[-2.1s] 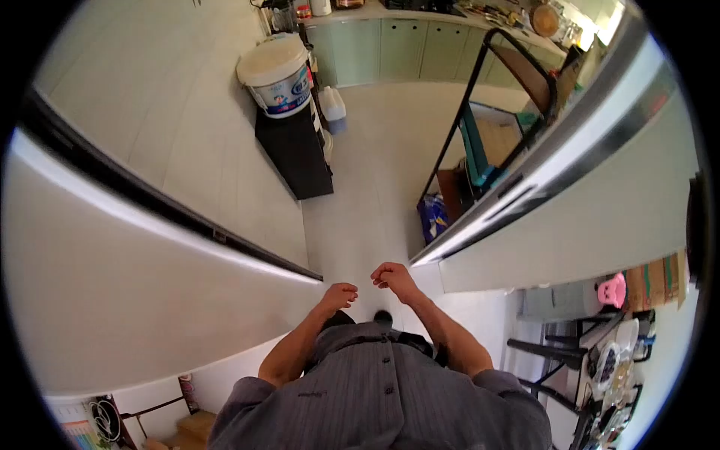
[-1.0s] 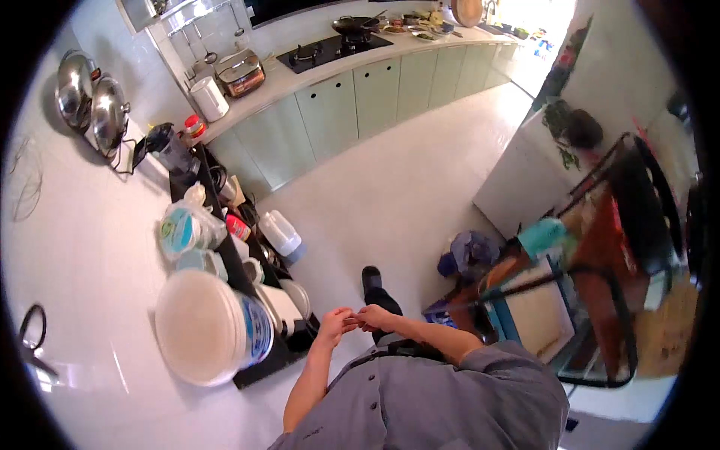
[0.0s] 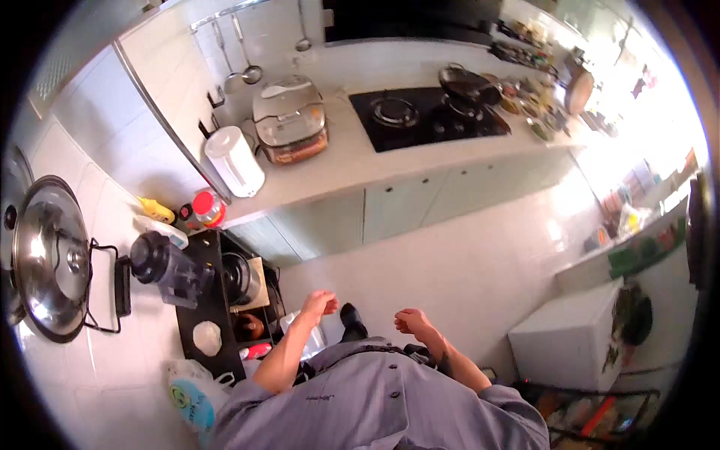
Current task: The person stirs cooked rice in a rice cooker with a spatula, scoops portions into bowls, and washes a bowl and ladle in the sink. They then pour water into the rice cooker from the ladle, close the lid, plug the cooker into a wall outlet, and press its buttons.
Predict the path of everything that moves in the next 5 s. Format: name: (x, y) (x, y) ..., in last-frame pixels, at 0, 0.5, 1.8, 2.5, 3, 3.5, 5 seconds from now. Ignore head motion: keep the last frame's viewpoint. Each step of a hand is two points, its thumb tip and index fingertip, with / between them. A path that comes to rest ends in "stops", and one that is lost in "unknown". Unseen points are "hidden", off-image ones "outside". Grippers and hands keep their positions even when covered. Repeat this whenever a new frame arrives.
white rice paddle: (283, 88) (283, 88) (283, 88) (288, 92) (289, 75) (311, 27) hidden
left hand: (333, 294)/(335, 297) (297, 164)/(290, 163) (276, 124)/(267, 129) (299, 135)/(291, 122) (298, 135)/(291, 122) (297, 132)/(291, 121) (269, 124)/(262, 120)
right hand: (395, 315)/(395, 318) (367, 185)/(366, 190) (341, 120)/(336, 126) (304, 96)/(300, 92) (304, 77)/(303, 76) (318, 33)/(319, 34) (301, 110)/(301, 111)

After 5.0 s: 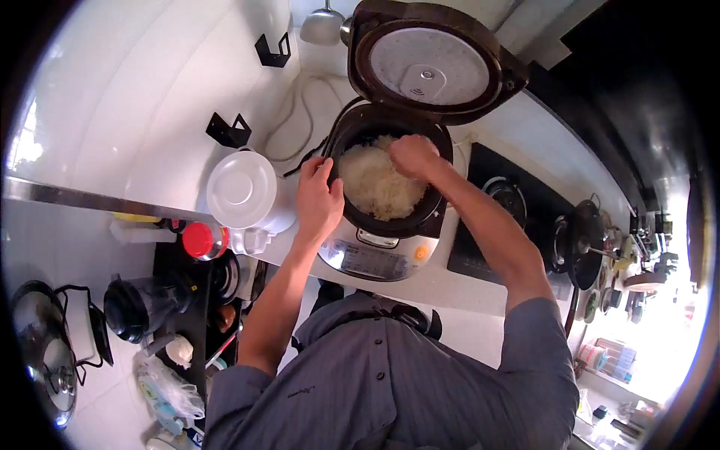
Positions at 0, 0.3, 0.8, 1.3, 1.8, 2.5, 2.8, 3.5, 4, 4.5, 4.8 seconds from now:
white rice paddle: hidden (382, 165) (388, 189) (384, 192) (386, 178) (417, 159) (397, 162) (422, 167) (383, 174) (372, 184) (399, 169)
right hand: (403, 162)/(402, 159) (405, 184)/(403, 181) (438, 216)/(436, 207) (421, 209)/(421, 208) (398, 183)/(399, 181) (440, 167)/(440, 166) (414, 165)/(413, 163) (442, 173)/(444, 173) (402, 181)/(409, 190) (383, 190)/(391, 198) (412, 176)/(418, 187)

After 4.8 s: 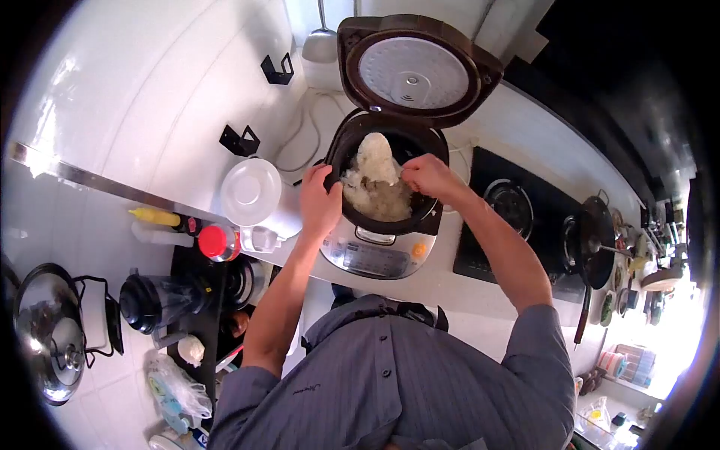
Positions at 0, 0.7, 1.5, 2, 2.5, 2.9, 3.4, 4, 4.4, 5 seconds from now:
white rice paddle: (396, 172) (410, 158) (376, 184) (391, 171) (406, 160) (391, 167) (370, 182) (386, 177) (403, 165) (391, 184)
right hand: (407, 176)/(413, 186) (430, 170)/(429, 169) (404, 198)/(403, 195) (407, 192)/(403, 185) (424, 174)/(424, 171) (399, 175)/(404, 183) (377, 182)/(382, 191) (401, 174)/(407, 185) (419, 173)/(420, 170) (418, 202)/(416, 192)

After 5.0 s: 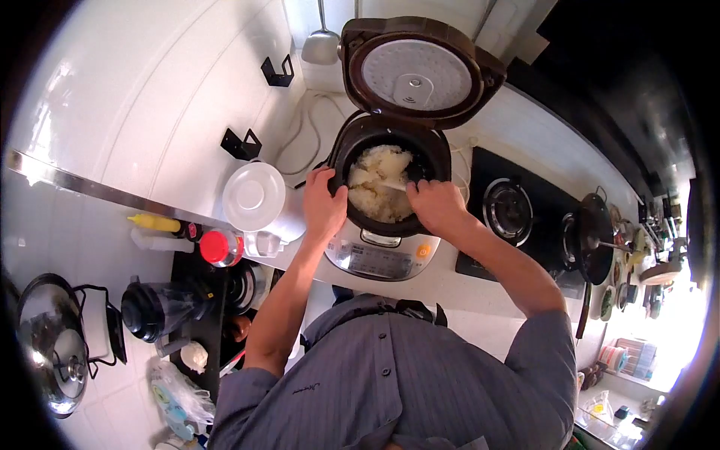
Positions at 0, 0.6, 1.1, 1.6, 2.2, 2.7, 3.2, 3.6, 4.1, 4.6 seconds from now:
white rice paddle: (394, 186) (388, 177) (375, 206) (378, 195) (436, 223) (456, 242) hidden hidden hidden hidden
left hand: (341, 188)/(333, 174) (342, 188)/(333, 173) (342, 186)/(331, 171) (342, 190)/(333, 173) (332, 194)/(323, 178) (427, 334)/(430, 329) (502, 411)/(503, 408) (544, 412)/(543, 410) (570, 401)/(569, 399) (596, 388)/(595, 387)
right hand: (422, 204)/(420, 194) (412, 196)/(411, 194) (403, 217)/(403, 217) (400, 208)/(400, 204) (411, 269)/(418, 265) (457, 379)/(458, 373) (486, 413)/(488, 407) (530, 416)/(531, 413) (556, 405)/(556, 402) (589, 387)/(588, 385)

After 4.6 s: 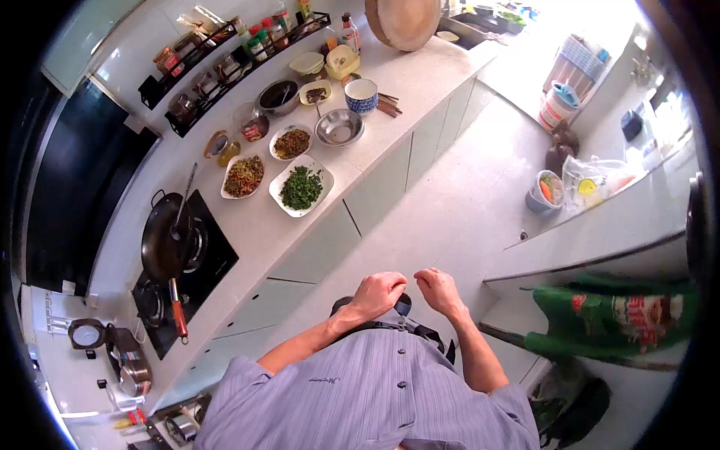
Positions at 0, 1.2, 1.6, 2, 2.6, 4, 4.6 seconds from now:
stainless steel bowl: (339, 127) (339, 127) (317, 122) (301, 125) (352, 128) (420, 88) (414, 87)
left hand: (404, 286)/(404, 282) (341, 140)/(347, 149) (323, 141)/(331, 146) (309, 144)/(316, 151) (357, 147)/(362, 155) (418, 97)/(420, 103) (369, 123)/(382, 129)
right hand: (419, 281)/(416, 278) (425, 161)/(422, 163) (442, 141)/(439, 144) (442, 147)/(439, 150) (442, 153)/(439, 156) (452, 150)/(449, 153) (445, 151)/(443, 153)

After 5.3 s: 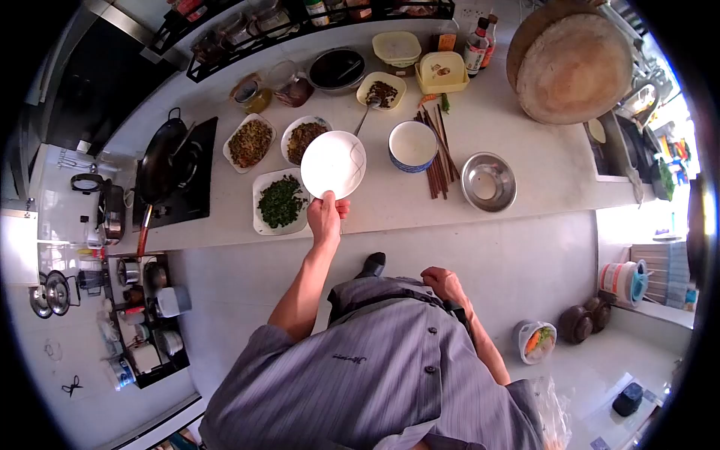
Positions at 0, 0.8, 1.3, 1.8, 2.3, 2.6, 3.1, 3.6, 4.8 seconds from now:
shallow white bowl: (333, 165) (536, 258) (581, 291) (627, 216) (617, 171) (626, 162) (625, 145) (619, 139) (617, 141)
left hand: (331, 191)/(341, 196) (516, 270)/(512, 284) (575, 290)/(560, 300) (627, 218)/(620, 224) (614, 168)/(612, 174) (624, 164)/(622, 163) (627, 151)/(622, 149) (621, 145)/(617, 144) (619, 150)/(615, 146)
right hand: (426, 278)/(424, 273) (540, 299)/(529, 297) (578, 311)/(573, 311) (629, 232)/(626, 234) (629, 180)/(628, 182) (641, 158)/(639, 166) (617, 106)/(615, 109) (617, 107)/(613, 106) unknown

